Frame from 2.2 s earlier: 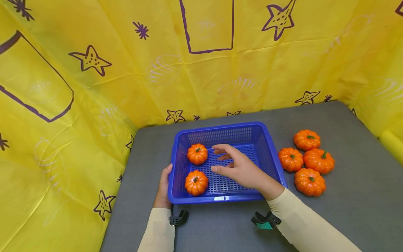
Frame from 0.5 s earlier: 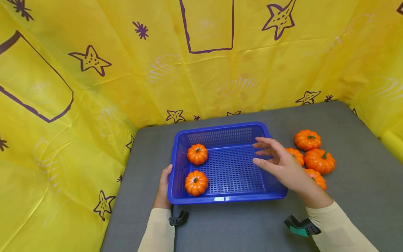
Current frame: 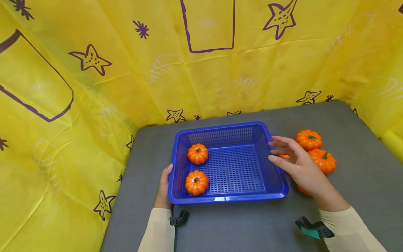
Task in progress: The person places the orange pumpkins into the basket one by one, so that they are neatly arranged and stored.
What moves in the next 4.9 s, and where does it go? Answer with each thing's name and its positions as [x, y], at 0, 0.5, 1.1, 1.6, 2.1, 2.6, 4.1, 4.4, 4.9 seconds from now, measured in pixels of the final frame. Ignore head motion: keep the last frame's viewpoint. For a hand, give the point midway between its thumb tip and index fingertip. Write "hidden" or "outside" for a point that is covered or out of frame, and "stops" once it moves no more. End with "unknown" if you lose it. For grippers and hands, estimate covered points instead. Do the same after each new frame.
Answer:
small orange pumpkin: [306, 187] [306, 187] [306, 187] [306, 187] [306, 187] [307, 184] [306, 183] [306, 179] [304, 172]
right hand: [271, 148] [281, 155] [303, 157] [313, 161] [314, 166] [311, 175] [308, 177] [310, 174] [308, 166]

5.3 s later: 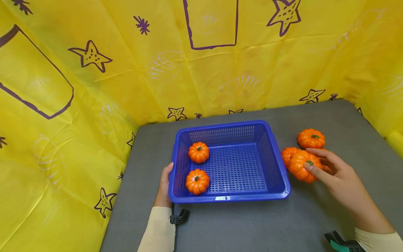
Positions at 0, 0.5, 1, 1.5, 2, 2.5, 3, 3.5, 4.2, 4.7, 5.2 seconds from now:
small orange pumpkin: [305, 167] [297, 161] [288, 157] [275, 153] [262, 149] [248, 147] [235, 148] [226, 142] [219, 135] [219, 140] [219, 147]
right hand: [307, 160] [300, 154] [290, 150] [276, 146] [261, 142] [246, 140] [231, 141] [222, 135] [213, 129] [212, 133] [213, 141]

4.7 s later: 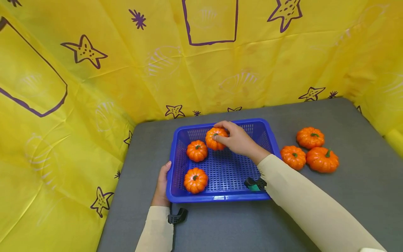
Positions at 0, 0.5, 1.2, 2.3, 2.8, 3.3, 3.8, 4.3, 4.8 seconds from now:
small orange pumpkin: [217, 139] [218, 146] [218, 151] stops
right hand: [211, 132] [211, 140] [213, 146] [212, 137] [213, 129] [217, 126] [226, 123] [238, 125] [251, 121]

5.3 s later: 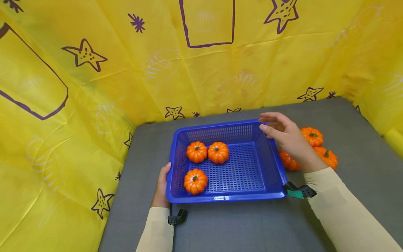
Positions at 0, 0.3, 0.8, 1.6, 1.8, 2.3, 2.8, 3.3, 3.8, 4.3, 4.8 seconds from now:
right hand: [260, 120] [268, 119] [279, 122] [286, 131] [285, 134] [284, 140] [282, 145] [281, 148] [281, 151] [283, 151] [285, 148]

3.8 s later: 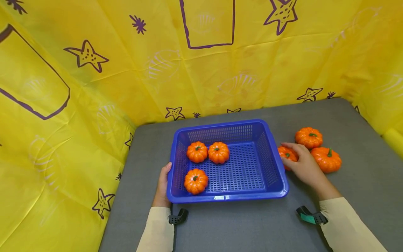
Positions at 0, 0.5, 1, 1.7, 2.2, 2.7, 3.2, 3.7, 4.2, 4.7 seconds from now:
small orange pumpkin: [287, 157] [288, 157] [288, 155] [289, 150] [290, 145] [289, 142] [281, 142] [267, 145] [249, 153] [235, 160]
right hand: [281, 151] [283, 150] [285, 147] [288, 141] [291, 138] [291, 134] [281, 135] [265, 139] [247, 149] [230, 157]

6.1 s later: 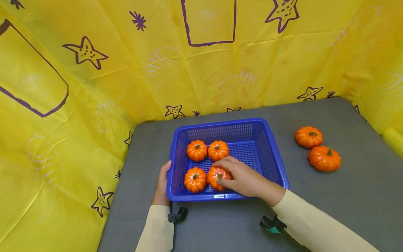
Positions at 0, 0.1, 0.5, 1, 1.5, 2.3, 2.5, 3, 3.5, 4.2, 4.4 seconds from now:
right hand: [214, 175] [214, 176] [214, 177] [214, 176] [213, 171] [215, 167] [217, 166] [227, 162] [238, 156] [258, 145] [264, 143]

